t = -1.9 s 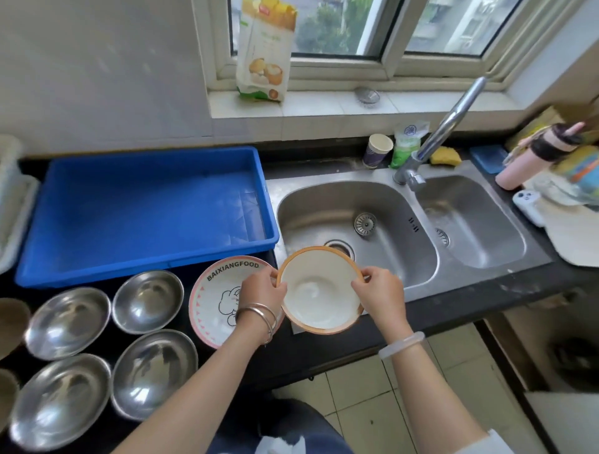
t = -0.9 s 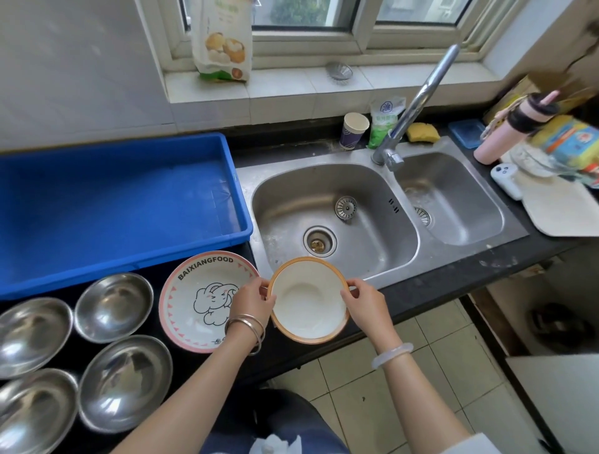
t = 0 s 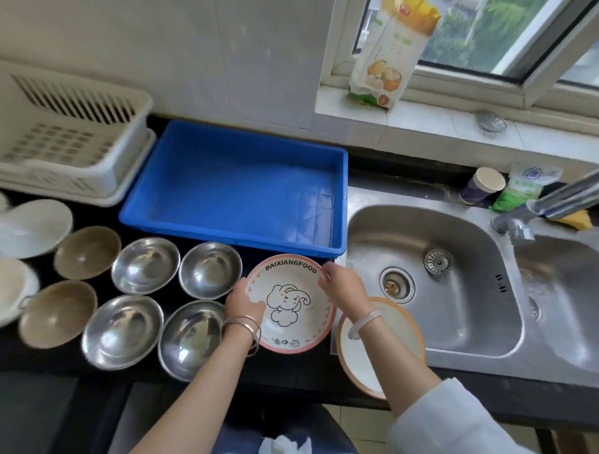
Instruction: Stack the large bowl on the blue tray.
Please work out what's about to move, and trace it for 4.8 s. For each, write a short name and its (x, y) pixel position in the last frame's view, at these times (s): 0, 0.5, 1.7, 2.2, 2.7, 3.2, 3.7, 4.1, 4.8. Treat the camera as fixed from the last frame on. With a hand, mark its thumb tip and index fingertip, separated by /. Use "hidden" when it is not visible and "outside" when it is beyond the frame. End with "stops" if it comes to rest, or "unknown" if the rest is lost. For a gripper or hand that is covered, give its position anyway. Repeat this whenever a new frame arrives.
large orange-rimmed bowl: (379, 348) (379, 348) (379, 348) (379, 348) (379, 348) (379, 348) (379, 348) (377, 345) (313, 252)
large pink-rimmed elephant bowl: (288, 303) (265, 256) (174, 161) (175, 150) (183, 148) (185, 158) stops
left hand: (258, 303)/(255, 288) (226, 249)/(228, 243) (168, 188)/(177, 179) (176, 185)/(181, 184) (175, 178)/(180, 174) (187, 196)/(185, 186) (321, 285)/(325, 275) (345, 327)/(355, 311) (281, 238)/(283, 229)
right hand: (322, 275)/(322, 281) (314, 242)/(311, 241) (232, 188)/(234, 189) (221, 179)/(224, 182) (223, 175)/(228, 178) (232, 176)/(229, 178) (363, 278)/(356, 272) (415, 346)/(413, 340) (353, 252)/(352, 245)

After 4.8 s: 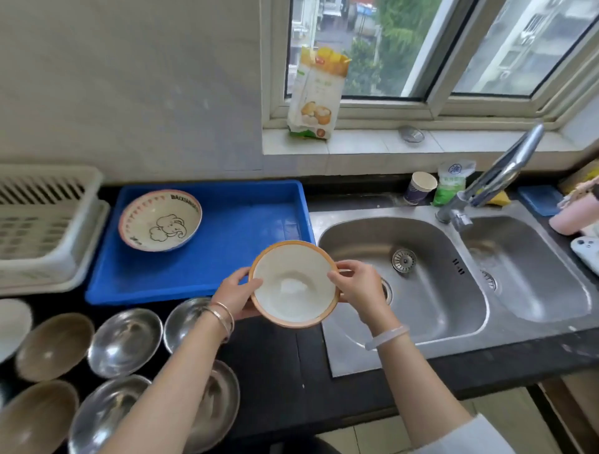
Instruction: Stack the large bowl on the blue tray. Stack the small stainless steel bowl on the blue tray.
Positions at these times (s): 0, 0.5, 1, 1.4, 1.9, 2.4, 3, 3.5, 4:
large orange-rimmed bowl: (294, 284) (187, 221) (166, 213) (165, 217) (160, 217) stops
small stainless steel bowl: (185, 323) (185, 323) (185, 323) (185, 323) (185, 323) (185, 323) (196, 328) (217, 317) (223, 343)
small stainless steel bowl: (212, 407) (212, 407) (212, 407) (212, 407) (212, 407) (212, 407) (207, 402) (223, 371) (204, 357)
left hand: (261, 278)/(261, 269) (142, 228)/(142, 222) (126, 218)/(129, 216) (127, 226)/(132, 219) (127, 232)/(130, 222) (157, 321)/(160, 314) (173, 376)/(185, 367) (193, 351)/(192, 348) (190, 342)/(194, 336)
right hand: (329, 274)/(327, 269) (216, 211)/(218, 209) (194, 204)/(191, 206) (193, 211)/(189, 210) (190, 211)/(194, 208) (215, 276)/(210, 282) (228, 319)/(220, 326) (251, 309)/(243, 313) (254, 328)/(252, 331)

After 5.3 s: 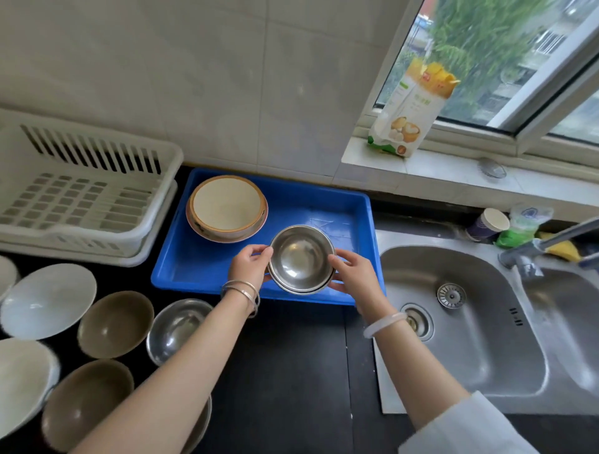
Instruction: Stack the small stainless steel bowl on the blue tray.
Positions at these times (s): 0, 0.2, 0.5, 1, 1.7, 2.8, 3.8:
small stainless steel bowl: (301, 257) (304, 238) (300, 233) (297, 218) (294, 207) (299, 216) (299, 216)
small stainless steel bowl: (301, 291) (302, 268) (297, 262) (294, 246) (293, 233) (300, 230) (300, 230)
small stainless steel bowl: (176, 330) (176, 330) (176, 330) (176, 330) (176, 330) (176, 330) (218, 331)
small stainless steel bowl: (199, 421) (199, 421) (199, 421) (199, 421) (199, 421) (199, 421) (198, 405)
left hand: (269, 247)/(270, 248) (274, 240)/(275, 238) (274, 238)/(274, 233) (279, 231)/(278, 228) (276, 219)/(277, 218) (174, 372)/(172, 356) (165, 372)/(176, 365)
right hand: (328, 256)/(325, 252) (329, 239)/(326, 235) (322, 236)/(321, 230) (317, 224)/(318, 222) (313, 216)/(313, 215) (232, 323)/(227, 324) (250, 327)/(240, 323)

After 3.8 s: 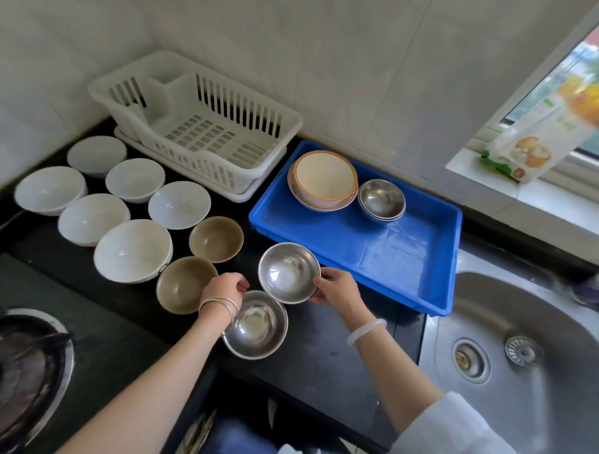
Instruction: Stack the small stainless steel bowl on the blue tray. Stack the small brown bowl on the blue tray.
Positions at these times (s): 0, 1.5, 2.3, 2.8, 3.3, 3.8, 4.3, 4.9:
small stainless steel bowl: (289, 272) (305, 273) (392, 195) (386, 195) stops
small stainless steel bowl: (255, 325) (303, 302) (389, 215) (384, 214) stops
small brown bowl: (216, 239) (216, 239) (216, 239) (216, 239) (216, 239) (216, 239) (216, 239) (228, 233)
small brown bowl: (185, 285) (185, 285) (185, 285) (185, 285) (185, 285) (185, 285) (185, 285) (202, 287)
left hand: (239, 289)/(247, 287) (279, 261)/(281, 259) (373, 196)/(371, 188) (373, 201)/(369, 192) (377, 207)/(372, 194) (326, 241)/(326, 237) (192, 305)/(187, 290) (179, 310)/(170, 292)
right hand: (314, 282)/(307, 275) (333, 268)/(325, 265) (422, 196)/(415, 196) (410, 198)/(403, 199) (413, 203)/(405, 204) (370, 233)/(361, 237) (247, 251)/(246, 249) (253, 243)/(246, 238)

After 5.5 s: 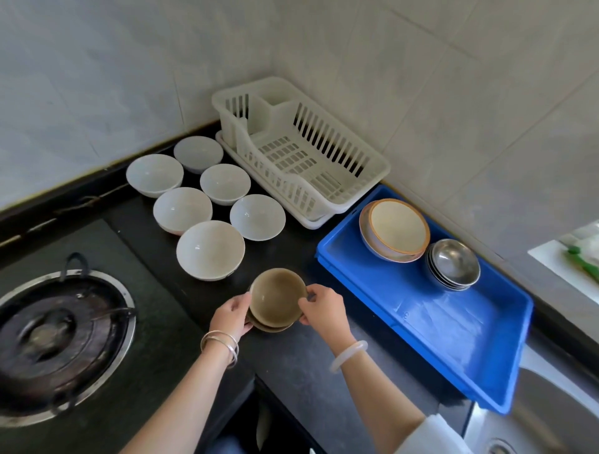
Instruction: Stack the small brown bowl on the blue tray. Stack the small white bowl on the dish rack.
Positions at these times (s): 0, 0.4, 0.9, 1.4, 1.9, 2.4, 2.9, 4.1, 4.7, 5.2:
small brown bowl: (278, 297) (273, 303) (371, 276) (484, 322) (486, 311) (492, 298) stops
small brown bowl: (270, 327) (272, 330) (365, 304) (473, 343) (478, 327) (487, 314) hidden (472, 305) stops
small white bowl: (257, 217) (257, 217) (257, 217) (257, 217) hidden hidden hidden (258, 217) (264, 211) (214, 242)
small white bowl: (211, 250) (211, 250) (211, 250) (211, 250) hidden hidden hidden (211, 252) (214, 253) (212, 277)
left hand: (249, 295)/(252, 295) (251, 308)/(252, 297) (349, 273)/(352, 268) (463, 320)/(458, 311) (469, 309)/(476, 307) (479, 304)/(486, 300) (472, 307)/(463, 296) (203, 271)/(180, 248) (193, 270)/(180, 252) (179, 258)/(182, 252)
right hand: (301, 298)/(299, 288) (299, 304)/(300, 293) (395, 283)/(391, 276) (500, 347)/(498, 335) (486, 332)/(484, 325) (494, 322)/(493, 311) (503, 328)/(496, 322) (274, 234)/(274, 234) (283, 227)/(282, 223) (248, 238)/(243, 245)

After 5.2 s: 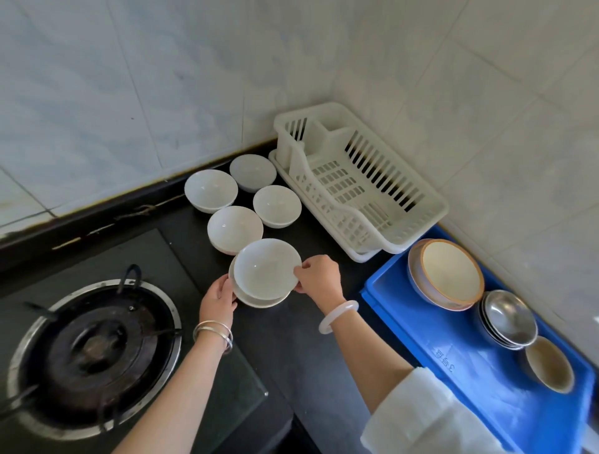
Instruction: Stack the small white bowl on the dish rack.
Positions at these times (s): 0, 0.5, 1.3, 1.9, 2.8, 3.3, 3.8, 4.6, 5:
small white bowl: (267, 269) (263, 274) (307, 218) (357, 161) (346, 157) stops
small white bowl: (255, 300) (261, 304) (305, 251) (353, 185) (342, 178) stops
small white bowl: (277, 206) (277, 206) (277, 206) (277, 206) (277, 206) (277, 206) (277, 206) (279, 206) (252, 209)
left hand: (230, 281)/(231, 273) (238, 286)/(233, 273) (277, 224)/(274, 214) (334, 163)/(334, 164) (326, 161)/(331, 155) (331, 153)/(333, 159) (282, 193)/(281, 183) (218, 241)/(209, 224) (206, 232)/(209, 226)
right hand: (300, 269)/(296, 276) (293, 275)/(295, 276) (332, 227)/(328, 216) (374, 173)/(371, 171) (363, 165)/(360, 166) (376, 160)/(375, 160) (330, 179)/(322, 181) (297, 217)/(301, 209) (273, 213)/(273, 205)

